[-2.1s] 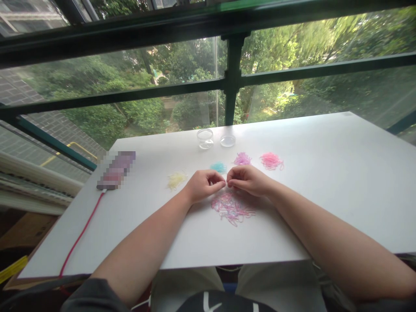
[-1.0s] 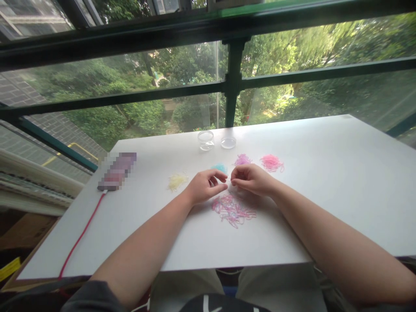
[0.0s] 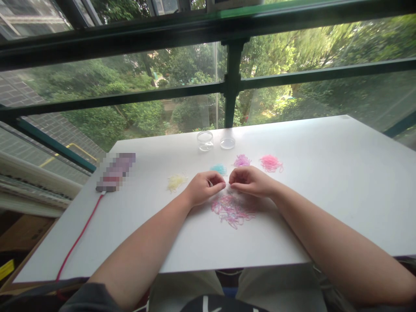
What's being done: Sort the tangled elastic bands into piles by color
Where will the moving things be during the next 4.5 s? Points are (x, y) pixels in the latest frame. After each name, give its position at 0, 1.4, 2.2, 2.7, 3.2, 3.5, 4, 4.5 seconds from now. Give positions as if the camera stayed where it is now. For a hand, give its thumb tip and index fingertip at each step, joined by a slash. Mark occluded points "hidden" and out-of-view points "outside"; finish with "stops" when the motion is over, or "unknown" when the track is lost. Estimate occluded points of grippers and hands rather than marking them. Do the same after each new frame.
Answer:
purple elastic band: (228, 185) (231, 182) (248, 161) hidden hidden hidden hidden hidden
right hand: (232, 188)/(233, 187) (235, 181)/(235, 183) (254, 162)/(248, 162) (239, 180)/(238, 181) (234, 191)/(230, 192) (235, 191)/(231, 192) (229, 191)/(233, 194) (235, 192)/(235, 194)

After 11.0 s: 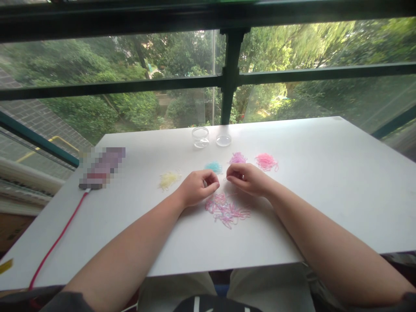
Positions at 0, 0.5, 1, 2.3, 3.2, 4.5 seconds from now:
purple elastic band: (226, 179) (241, 164) (238, 165) hidden hidden hidden
pink elastic band: hidden hidden hidden (244, 176) (225, 180) (223, 183)
right hand: (230, 180)/(230, 182) (243, 164)/(243, 167) (241, 164)/(246, 170) (248, 172)/(250, 175) (228, 179)/(230, 179) (227, 184)/(228, 186)

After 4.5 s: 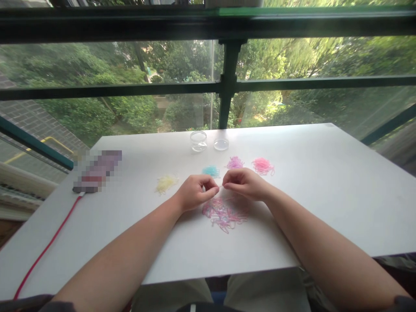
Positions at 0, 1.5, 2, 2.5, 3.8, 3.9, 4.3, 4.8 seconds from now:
left hand: (218, 190)/(215, 193) (218, 191)/(215, 193) (218, 191)/(216, 194) (219, 191)/(217, 191) (216, 190)/(213, 192) (216, 190)/(214, 190) (218, 189)/(219, 184) (218, 189)/(218, 188)

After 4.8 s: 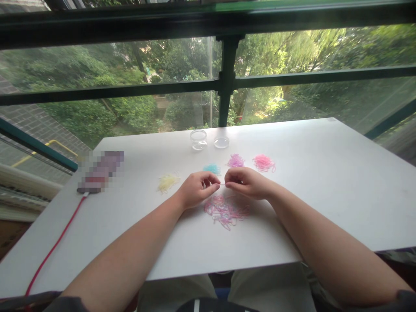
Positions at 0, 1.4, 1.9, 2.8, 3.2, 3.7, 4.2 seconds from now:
left hand: (220, 186)/(219, 186) (218, 188)/(217, 188) (218, 188)/(216, 189) (214, 191)/(217, 192) (215, 195)/(220, 198) (214, 193)/(220, 194) (222, 197)/(222, 188)
right hand: (228, 187)/(230, 188) (230, 186)/(229, 189) (230, 184)/(229, 186) (232, 189)/(226, 190) (231, 194)/(225, 197) (232, 195)/(227, 197) (230, 189)/(228, 190)

